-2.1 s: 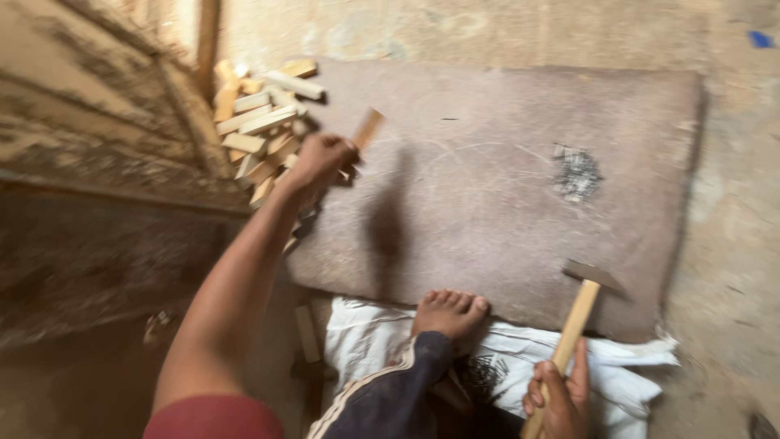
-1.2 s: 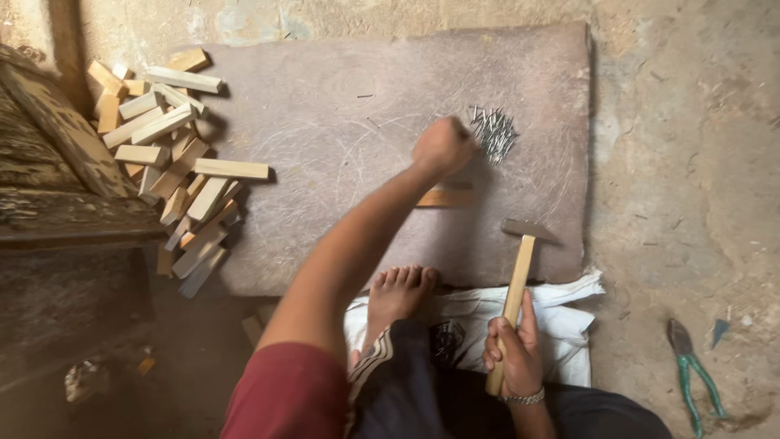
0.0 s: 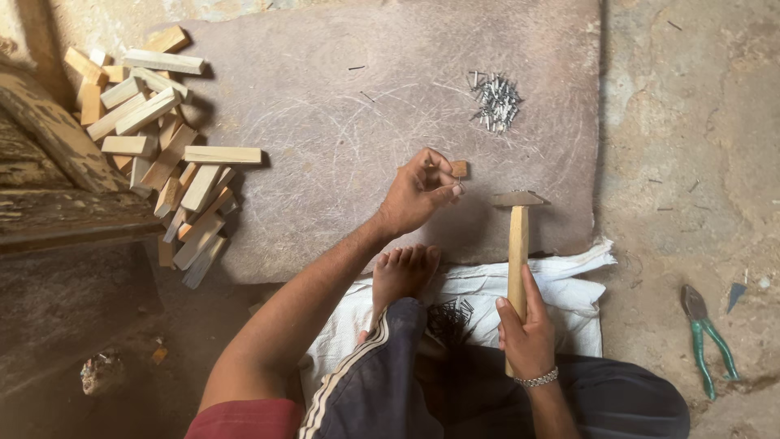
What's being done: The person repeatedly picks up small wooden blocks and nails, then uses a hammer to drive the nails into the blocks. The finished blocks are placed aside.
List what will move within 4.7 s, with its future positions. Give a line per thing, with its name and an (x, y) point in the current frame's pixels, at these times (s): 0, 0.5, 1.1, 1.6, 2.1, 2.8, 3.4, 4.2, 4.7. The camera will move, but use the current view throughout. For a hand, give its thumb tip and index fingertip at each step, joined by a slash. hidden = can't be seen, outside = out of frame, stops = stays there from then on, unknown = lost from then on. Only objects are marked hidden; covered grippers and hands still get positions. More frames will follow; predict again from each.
wooden-handled hammer: (518, 256) (518, 260) (517, 257) (511, 224) (537, 200) (523, 257) (527, 256) (519, 242) (519, 240)
left hand: (456, 185)/(454, 170) (457, 165)/(460, 163) (456, 161)/(461, 160) (462, 168)/(460, 139) (459, 175)/(450, 122) (434, 147)/(421, 136) (450, 169)/(439, 156) (458, 130)/(456, 129) (454, 174)/(457, 170)
right hand: (497, 301)/(526, 266) (496, 302)/(524, 268) (496, 301)/(525, 267) (499, 286)/(520, 258) (512, 272)/(531, 248) (506, 309)/(530, 279) (503, 301)/(531, 274) (498, 287)/(521, 259) (498, 293)/(523, 263)

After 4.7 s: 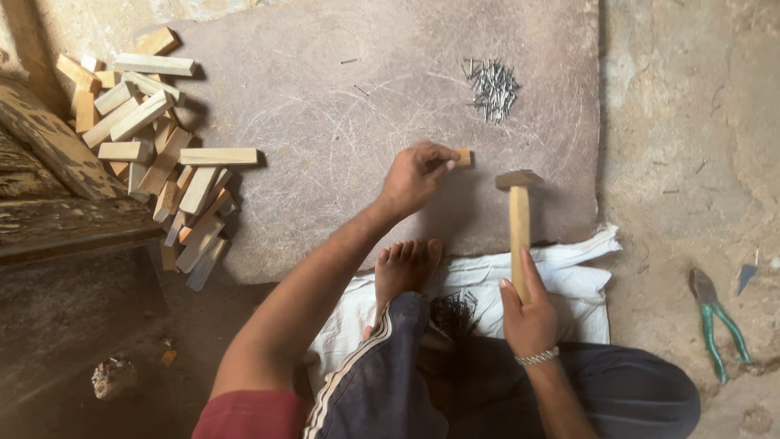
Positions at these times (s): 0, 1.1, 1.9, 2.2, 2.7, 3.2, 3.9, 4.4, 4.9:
wooden-handled hammer: (520, 229) (524, 239) (586, 211) (512, 211) (537, 247) (544, 248) (541, 238) (526, 236) (521, 249)
orange-brown wooden block: (446, 159) (430, 160) (434, 157) (427, 158) (513, 131) outside hidden hidden hidden
pale wooden block: (218, 156) (218, 156) (218, 156) (218, 156) (218, 156) (218, 156) (218, 156) (353, 151) (430, 157)
left hand: (451, 167)/(454, 162) (467, 154)/(473, 143) (461, 165)/(454, 111) (453, 166)/(455, 119) (511, 134)/(495, 144) (603, 154)/(602, 134) (212, 162)/(185, 135) (347, 150)/(350, 143) (440, 177)/(447, 163)
right hand: (502, 285)/(526, 253) (504, 289)/(529, 257) (524, 266)/(564, 250) (498, 270)/(523, 238) (518, 297)/(541, 265) (526, 299)/(546, 267) (520, 286)/(547, 248) (510, 280)/(532, 247) (505, 290)/(530, 255)

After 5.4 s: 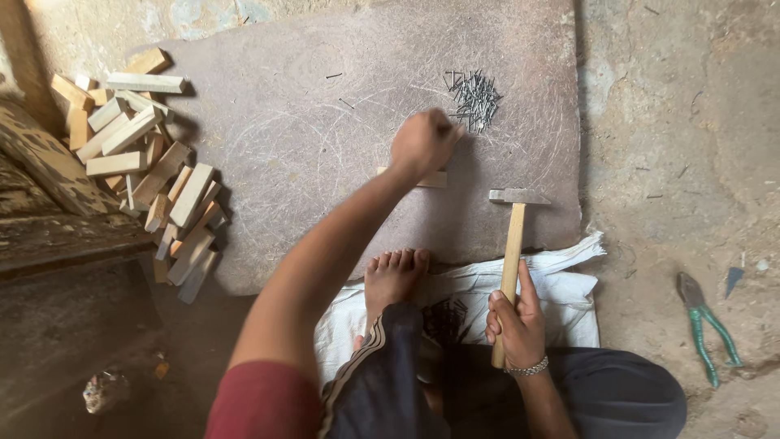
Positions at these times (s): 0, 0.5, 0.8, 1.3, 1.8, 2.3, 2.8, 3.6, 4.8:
wooden-handled hammer: (512, 259) (511, 249) (467, 227) (500, 268) (502, 268) (497, 262) (463, 208) (520, 250) (519, 254)
left hand: (460, 135)/(445, 140) (464, 125)/(458, 130) (428, 141)/(427, 145) (435, 164)/(440, 154) (437, 161)/(443, 155) (443, 166)/(444, 157) (440, 170)/(426, 128) (434, 163)/(434, 143) (435, 144)/(434, 129)
right hand: (496, 295)/(521, 261) (491, 302)/(517, 267) (463, 280)/(479, 245) (486, 314)/(509, 275) (486, 314)/(510, 275) (484, 309)/(506, 271) (465, 257)/(480, 221) (503, 298)/(527, 266) (498, 300)/(525, 269)

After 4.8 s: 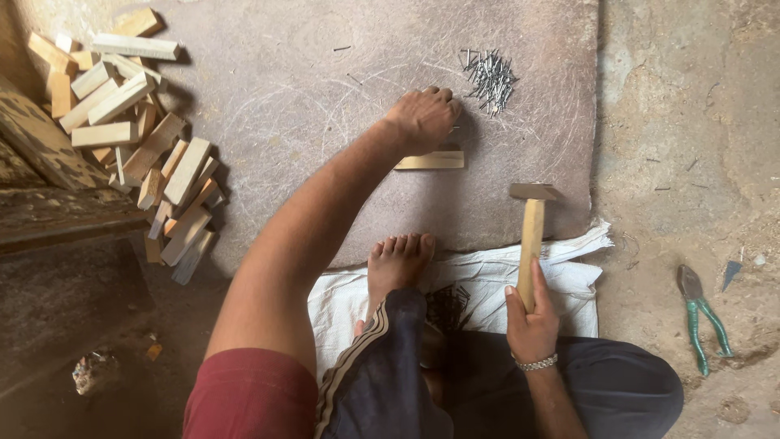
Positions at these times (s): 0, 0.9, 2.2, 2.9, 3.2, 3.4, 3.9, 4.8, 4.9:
wooden-handled hammer: (531, 244) (521, 256) (517, 244) (571, 188) (495, 202) (517, 238) (532, 248) (520, 242) (519, 240)
pale wooden block: (430, 160) (433, 158) (430, 162) (430, 150) (427, 156) (443, 154) (694, 75) hidden hidden
cream wooden block: (121, 99) (121, 99) (121, 99) (121, 99) (121, 99) (121, 99) (121, 99) (121, 99) (86, 66)
left hand: (450, 128)/(450, 111) (457, 168)/(463, 167) (461, 156)/(469, 132) (459, 159)/(447, 104) (449, 165)/(448, 112) (438, 158)/(452, 129) (682, 106)/(656, 116) (130, 118)/(123, 90) (111, 103)/(90, 69)
right hand: (508, 289)/(536, 259) (500, 303)/(525, 270) (501, 288)/(526, 256) (523, 257)/(558, 238) (483, 254)/(503, 220) (499, 293)/(522, 258) (517, 297)/(535, 263) (508, 284)/(528, 246) (509, 281)/(528, 241)

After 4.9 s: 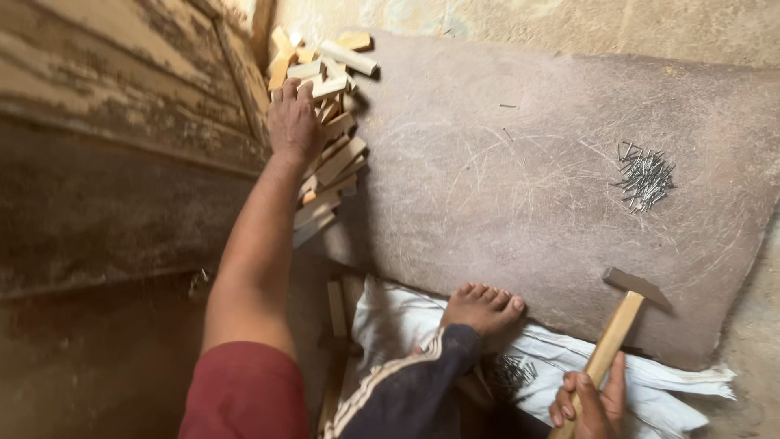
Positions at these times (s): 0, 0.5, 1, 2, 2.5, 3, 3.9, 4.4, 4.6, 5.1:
wooden-handled hammer: (609, 341) (610, 357) (626, 355) (624, 356) (623, 357) (629, 330) (614, 363) (612, 356) (620, 306) (657, 300)
cream wooden block: (317, 90) (382, 69) (580, 208) (562, 236) (564, 233) (564, 233) (540, 227) stops
left hand: (314, 116)/(312, 91) (382, 80)/(383, 76) (577, 213)/(584, 193) (548, 242)/(543, 235) (613, 199)/(603, 204) (569, 221)/(573, 220) (565, 230)/(578, 223) (572, 234)/(580, 228) (571, 236)/(580, 201) (570, 249)/(575, 188)
right hand: (585, 378)/(620, 347) (587, 391)/(619, 361) (602, 388)/(634, 361) (597, 386)/(633, 360) (594, 388)/(631, 364) (586, 364)/(633, 344) (605, 406)/(622, 371) (582, 388)/(618, 362) (591, 366)/(634, 341) (602, 358)/(645, 344)

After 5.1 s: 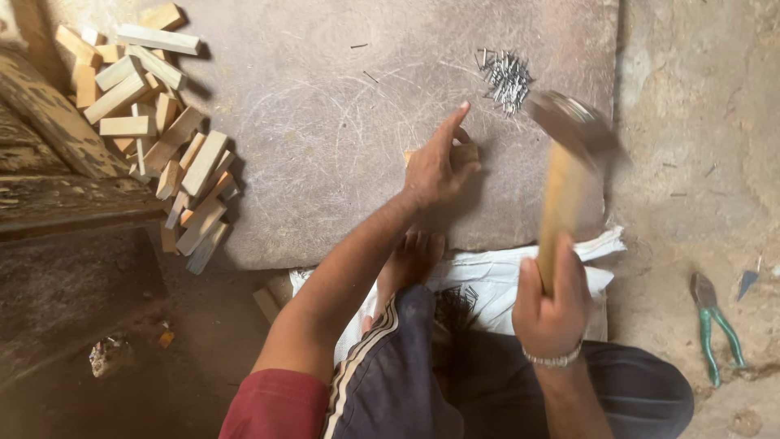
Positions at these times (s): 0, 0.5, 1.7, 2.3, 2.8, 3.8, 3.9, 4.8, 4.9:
wooden-handled hammer: (561, 195) (535, 223) (545, 237) (499, 211) (530, 250) (528, 242) (527, 235) (513, 188) (543, 215)
left hand: (474, 169)/(463, 107) (470, 145)/(468, 121) (475, 86)/(477, 87) (451, 149)/(454, 151) (480, 141)/(487, 138) (484, 138)/(492, 130) (484, 141)/(491, 125) (473, 152)/(477, 95) (466, 155)/(472, 113)
right hand: (529, 264)/(561, 239) (518, 276)/(546, 243) (522, 283)/(552, 254) (490, 260)/(512, 228) (510, 297)/(538, 265) (513, 286)/(544, 254) (517, 281)/(546, 248) (502, 243)/(525, 210) (516, 269)/(545, 238)

